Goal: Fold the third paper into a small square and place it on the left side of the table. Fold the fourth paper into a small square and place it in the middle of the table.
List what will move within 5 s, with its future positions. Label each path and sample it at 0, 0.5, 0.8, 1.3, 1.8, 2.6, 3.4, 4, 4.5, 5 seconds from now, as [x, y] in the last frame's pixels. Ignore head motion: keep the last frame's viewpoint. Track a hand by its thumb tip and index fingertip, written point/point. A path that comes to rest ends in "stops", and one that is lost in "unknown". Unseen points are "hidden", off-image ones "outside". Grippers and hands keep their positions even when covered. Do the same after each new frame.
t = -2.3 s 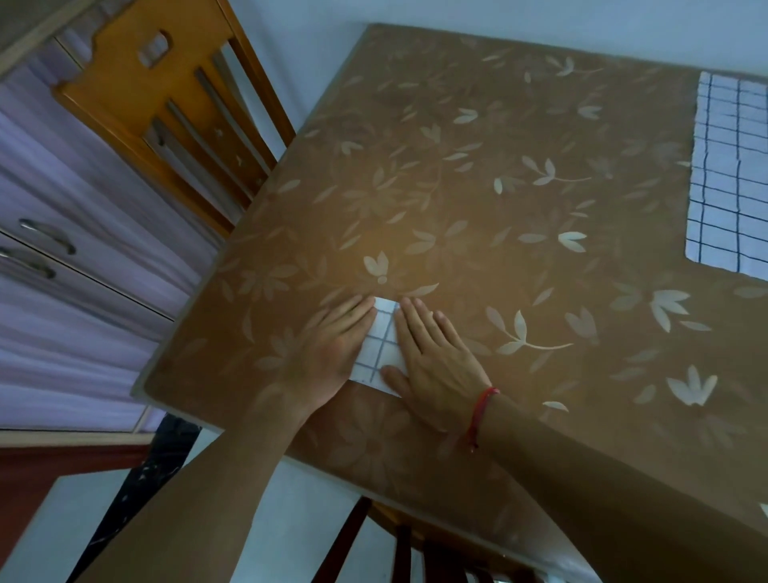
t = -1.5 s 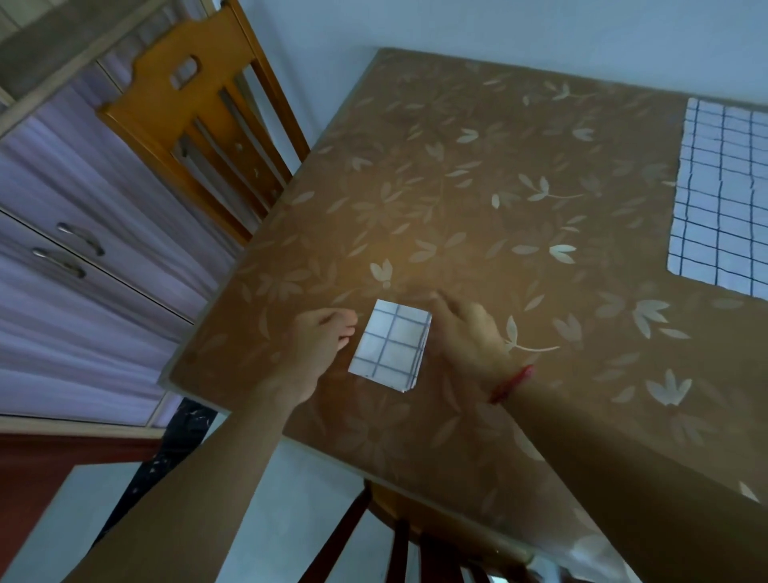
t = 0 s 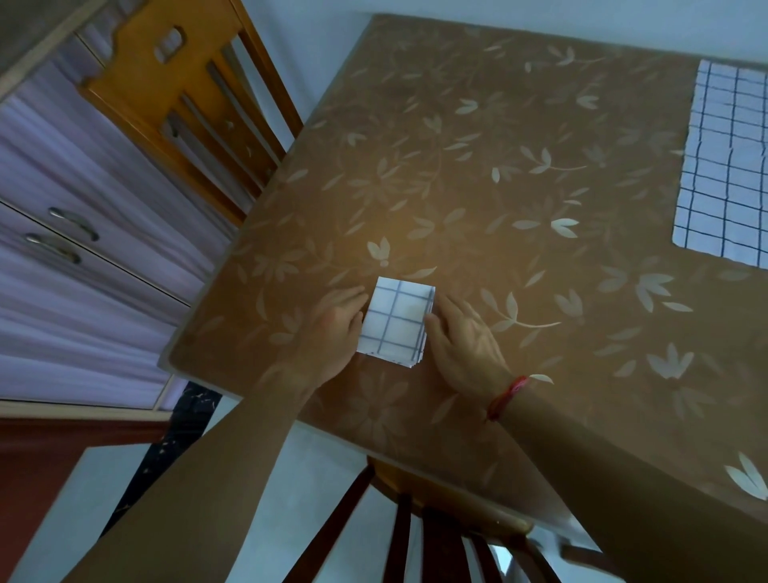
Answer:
white grid-patterned paper: [726, 162] [726, 162] [726, 162] [726, 162] [726, 162] outside outside outside outside outside
left hand: [354, 307]/[363, 286] [441, 294]/[426, 266] unknown
right hand: [432, 312]/[420, 300] [514, 309]/[524, 268] unknown

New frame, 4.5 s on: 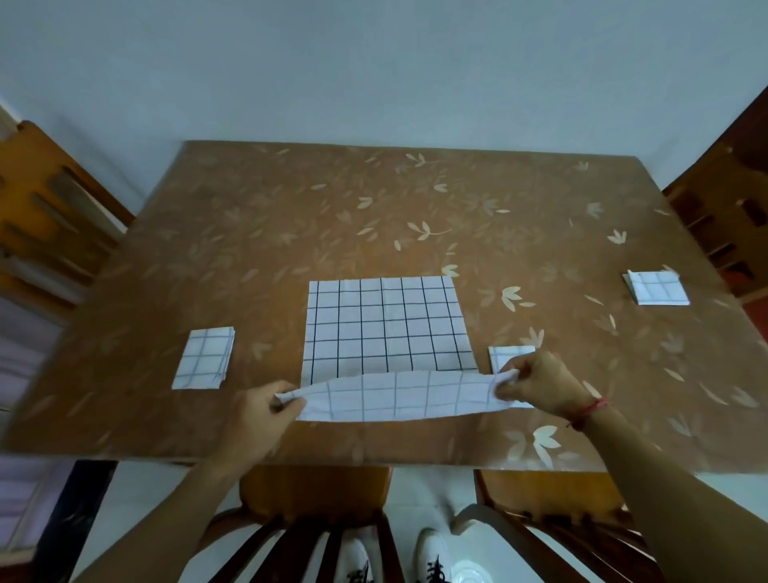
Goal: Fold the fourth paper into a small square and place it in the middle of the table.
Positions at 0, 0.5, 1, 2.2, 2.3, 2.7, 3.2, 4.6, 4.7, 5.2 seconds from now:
white grid-patterned paper: [386, 355] [392, 370] [390, 359] [387, 355] [387, 355] [387, 355] [387, 355] [394, 357] stops
left hand: [301, 400]/[303, 401] [301, 359]/[304, 359] [313, 324]/[302, 335] [381, 442]/[377, 409] [380, 440]/[372, 413] [340, 440]/[319, 412] [330, 442]/[311, 421] [362, 420]/[344, 381] [393, 423]/[376, 379] [385, 415]/[391, 384]
right hand: [499, 393]/[507, 394] [489, 351]/[499, 354] [463, 319]/[466, 306] [387, 438]/[392, 410] [385, 444]/[396, 412] [426, 439]/[445, 404] [443, 403]/[456, 378] [455, 363]/[460, 368] [453, 368]/[457, 375] [451, 381]/[433, 372]

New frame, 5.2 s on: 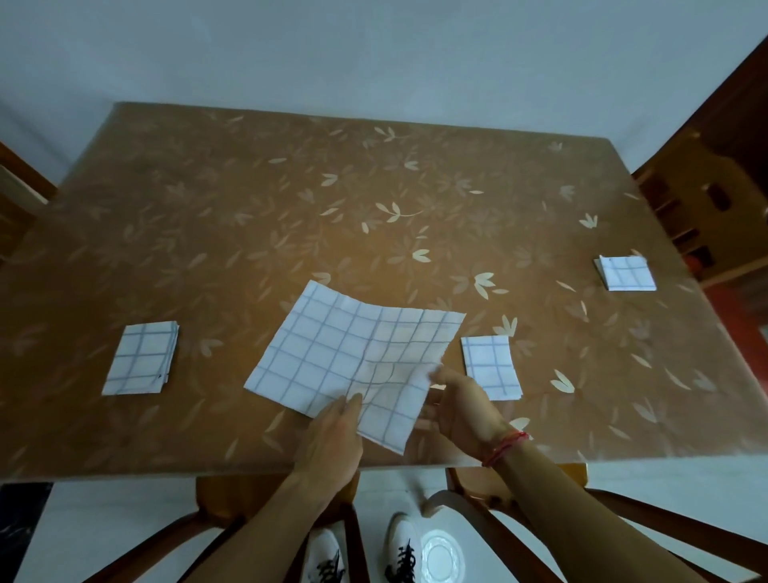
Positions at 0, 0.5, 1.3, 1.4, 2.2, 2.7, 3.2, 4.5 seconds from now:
white grid-patterned paper: [358, 359] [373, 406] [364, 376] [363, 374] stops
left hand: [350, 417]/[357, 382] [301, 450]/[348, 422] [297, 417]/[301, 423] [299, 407]/[298, 424] [307, 408]/[301, 393] [334, 399]/[317, 373] stops
right hand: [422, 380]/[402, 370] [434, 422]/[430, 402] [422, 391]/[430, 391] [419, 381]/[424, 381] [416, 372]/[429, 358] [332, 406]/[345, 372] [395, 404]/[410, 368] [416, 356]/[426, 370]

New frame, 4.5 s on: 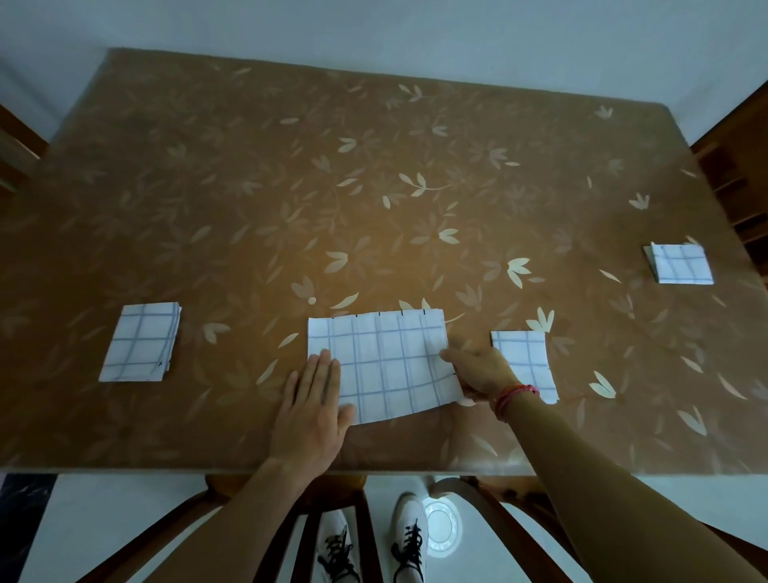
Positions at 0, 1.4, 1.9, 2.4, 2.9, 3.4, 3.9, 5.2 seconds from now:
white grid-patterned paper: [383, 365] [380, 359] [382, 411] [377, 399] [375, 378] stops
left hand: [349, 403]/[332, 364] [357, 431]/[362, 396] [327, 456]/[341, 423] [327, 442]/[331, 435] [329, 395]/[324, 389] [330, 394]/[321, 368] [329, 385]/[323, 355] [332, 388]/[324, 355]
right hand: [442, 352]/[453, 368] [428, 434]/[414, 408] [421, 469]/[422, 424] [426, 421]/[423, 419] [418, 379]/[427, 383] [419, 373]/[430, 367] [345, 385]/[345, 345] [395, 367]/[391, 314]

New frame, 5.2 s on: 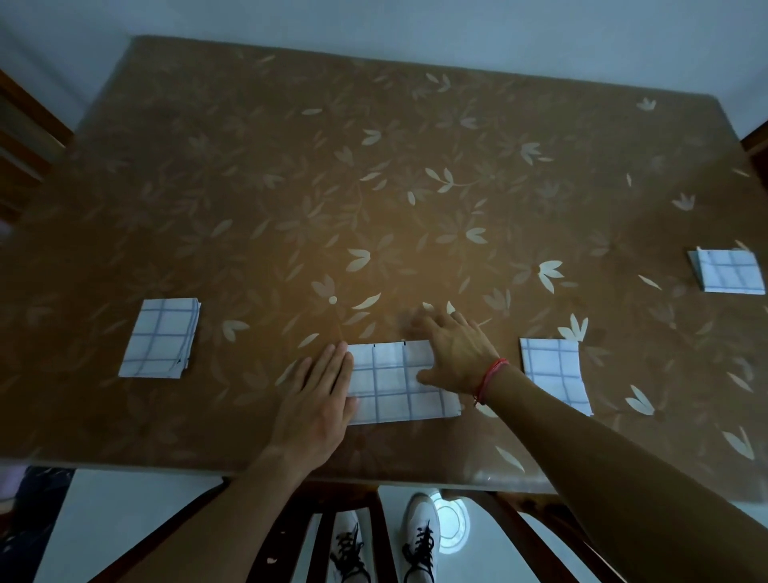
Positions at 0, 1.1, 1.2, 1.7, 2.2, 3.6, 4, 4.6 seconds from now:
white grid-patterned paper: [398, 381] [416, 363] [421, 368] [427, 394] [420, 397] [416, 363] [427, 357] [427, 357]
left hand: [353, 393]/[344, 357] [380, 412]/[379, 369] [388, 426]/[389, 379] [383, 427]/[393, 410] [382, 417]/[382, 408] [378, 384]/[378, 352] stops
right hand: [419, 374]/[415, 317] [450, 356]/[447, 359] [453, 374]/[452, 375] [475, 408]/[459, 392] [441, 425]/[437, 411] [441, 356]/[452, 342] [386, 373]/[385, 339] [426, 379]/[435, 341]

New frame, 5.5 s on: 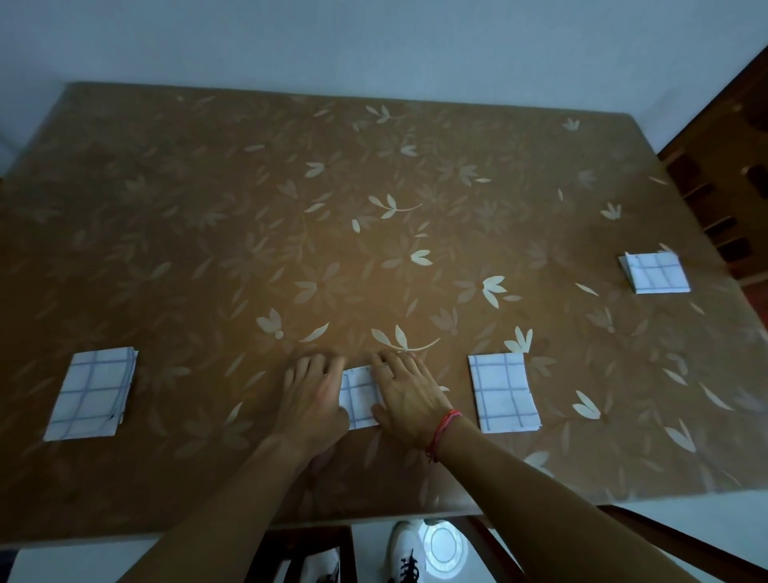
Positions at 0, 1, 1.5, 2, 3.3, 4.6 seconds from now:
white grid-patterned paper: [361, 396] [373, 484] hidden hidden hidden outside
left hand: [330, 414]/[340, 378] [321, 374]/[322, 359] [230, 419]/[212, 413] outside outside outside
right hand: [376, 400]/[373, 348] [398, 349]/[418, 376] [332, 394]/[329, 408] outside outside outside

